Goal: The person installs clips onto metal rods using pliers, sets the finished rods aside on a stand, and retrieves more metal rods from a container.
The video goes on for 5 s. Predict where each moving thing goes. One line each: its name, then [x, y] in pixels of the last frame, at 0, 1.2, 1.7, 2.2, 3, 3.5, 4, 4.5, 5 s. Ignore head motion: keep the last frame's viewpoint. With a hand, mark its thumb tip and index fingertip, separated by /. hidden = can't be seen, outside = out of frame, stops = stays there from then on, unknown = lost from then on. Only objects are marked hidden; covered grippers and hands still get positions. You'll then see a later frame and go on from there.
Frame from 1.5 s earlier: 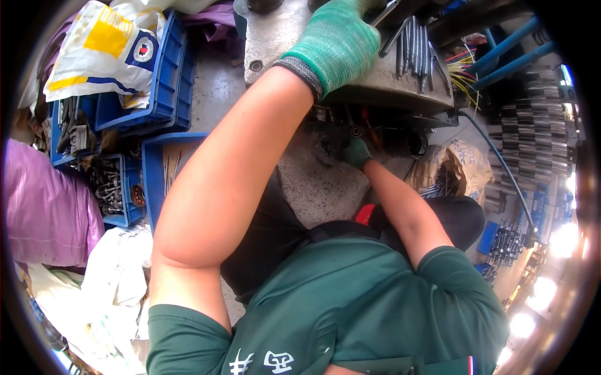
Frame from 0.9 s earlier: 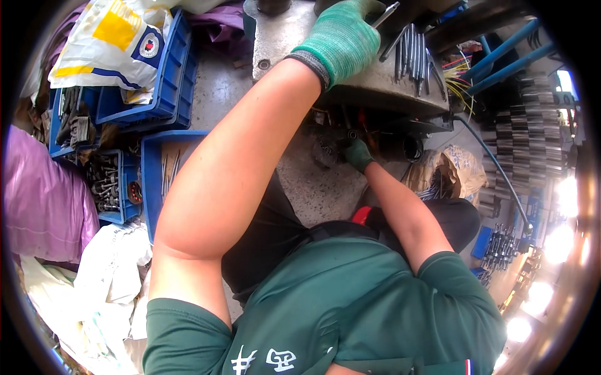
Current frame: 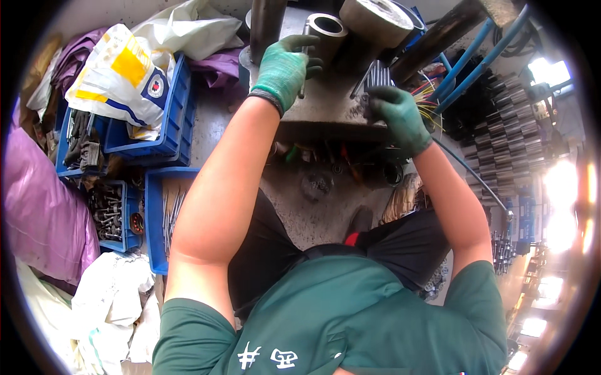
steel rod: [304, 60] [335, 81] [328, 68] [293, 76] [343, 88] [322, 64] [319, 91] [319, 93] [332, 78]
metal circlip pliers: hidden [387, 94] [381, 93] [398, 94] [410, 101] [391, 106] [349, 109] [350, 108] [368, 100]
bunch of small dark clips: [368, 107] hidden [344, 93] stops
small retaining clip: hidden hidden hidden hidden hidden hidden [338, 90] [338, 90] [361, 73]
left hand: [307, 56]/[316, 40] [331, 94]/[326, 82] [335, 88]/[332, 85] [298, 97]/[295, 84] [337, 94]/[337, 84] [325, 76]/[322, 76] [332, 87]/[327, 87] stops
right hand: [374, 104]/[363, 93] [390, 99]/[395, 91] [387, 97]/[393, 93] [409, 85]/[406, 84] [431, 101]/[421, 100] [404, 117]/[399, 93] [380, 125]/[372, 93] [378, 126]/[372, 92] [388, 116]/[383, 90]

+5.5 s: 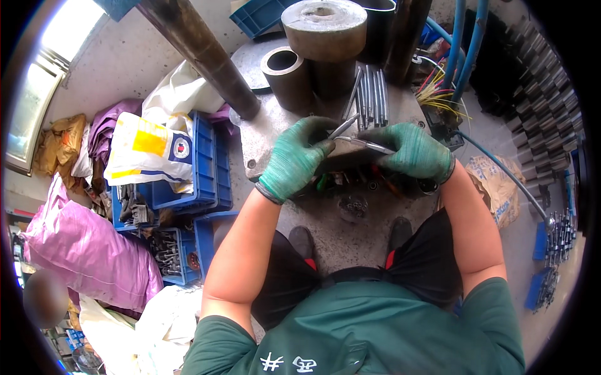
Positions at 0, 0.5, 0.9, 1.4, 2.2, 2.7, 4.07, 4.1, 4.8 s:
steel rod: [336, 132] [340, 127] [338, 128] [338, 127] [294, 109] [340, 114] [297, 112] stops
metal circlip pliers: [368, 145] [368, 140] [363, 145] [360, 151] [375, 115] [415, 105] [354, 132] stops
small retaining clip: [334, 137] [337, 133] [329, 138] [325, 145] hidden hidden hidden hidden hidden
left hand: [327, 146]/[330, 126] [321, 142]/[336, 125] [316, 139]/[333, 126] [314, 142]/[335, 122] [292, 122]/[304, 98] [332, 123]/[330, 115] [317, 119]/[315, 123] stops
right hand: [384, 160]/[364, 134] [385, 165]/[364, 138] [380, 169]/[359, 144] [376, 171]/[354, 144] [371, 141]/[364, 124] [402, 108]/[394, 104] [380, 149]/[358, 118] [380, 149]/[358, 118] [384, 146]/[360, 119]

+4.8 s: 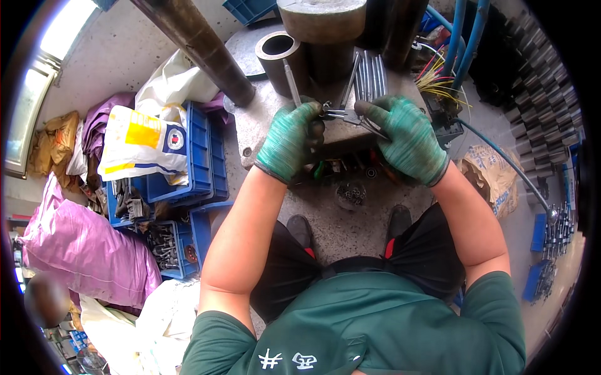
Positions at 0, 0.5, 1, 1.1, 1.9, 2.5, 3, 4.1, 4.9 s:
steel rod: [296, 97] [330, 99] [343, 117] [344, 120] [323, 123] [252, 103] [252, 106] [249, 117] [249, 117]
steel rod: hidden hidden hidden hidden hidden hidden hidden [321, 101] [295, 92]
metal circlip pliers: [353, 118] [386, 101] [385, 125] [382, 130] [369, 133] [396, 87] [379, 102] [405, 105] [398, 116]
small retaining clip: [321, 112] [352, 81] [350, 116] [345, 123] [324, 122] hidden hidden hidden hidden
left hand: [316, 106]/[315, 110] [317, 113]/[321, 99] [330, 126]/[337, 112] [333, 124]/[339, 114] [318, 116]/[334, 115] [245, 120]/[252, 103] [252, 113]/[252, 102] [318, 113]/[316, 102] [299, 106]/[292, 96]
right hand: [384, 132]/[361, 104] [396, 119]/[385, 88] [398, 139]/[377, 112] [397, 142]/[376, 116] [384, 160]/[362, 133] [391, 101]/[393, 84] [387, 115]/[391, 105] [392, 103]/[384, 101] [383, 111]/[378, 106]

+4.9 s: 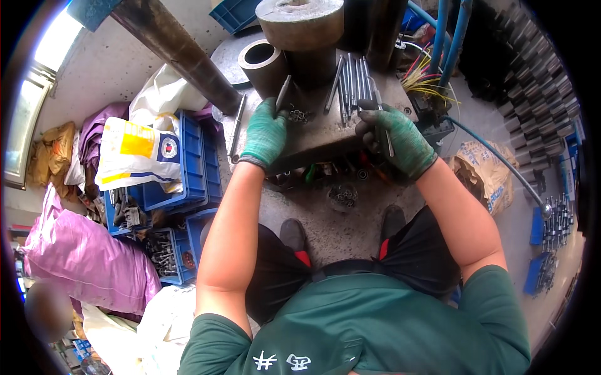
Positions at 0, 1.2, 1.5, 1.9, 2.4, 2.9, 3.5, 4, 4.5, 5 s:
steel rod: [281, 98] [283, 123] [288, 125] [296, 107] [311, 121] [322, 120] [318, 124] [316, 113] [268, 104] [296, 105]
metal circlip pliers: [382, 117] [336, 124] [333, 126] [348, 119] [356, 123] [355, 124] [340, 139] [337, 142] [356, 113] [358, 112]
small retaining clip: hidden [303, 117] [305, 119] [317, 106] [328, 114] [323, 120] [308, 133] [305, 129] hidden hidden
left hand: [284, 111]/[278, 102] [293, 116]/[300, 115] [298, 117]/[300, 120] [301, 119]/[307, 117] [306, 131]/[306, 115] [298, 135]/[313, 115] [300, 133]/[316, 119] [296, 126]/[320, 111] [276, 119]/[283, 92] [292, 120]/[287, 106]
right hand: [366, 113]/[361, 108] [360, 139]/[340, 111] [358, 139]/[335, 115] [365, 132]/[348, 109] [366, 138]/[352, 116] [368, 144]/[353, 125] [356, 158]/[339, 137] [351, 160]/[333, 149] [362, 136]/[348, 125] [361, 135]/[350, 126]

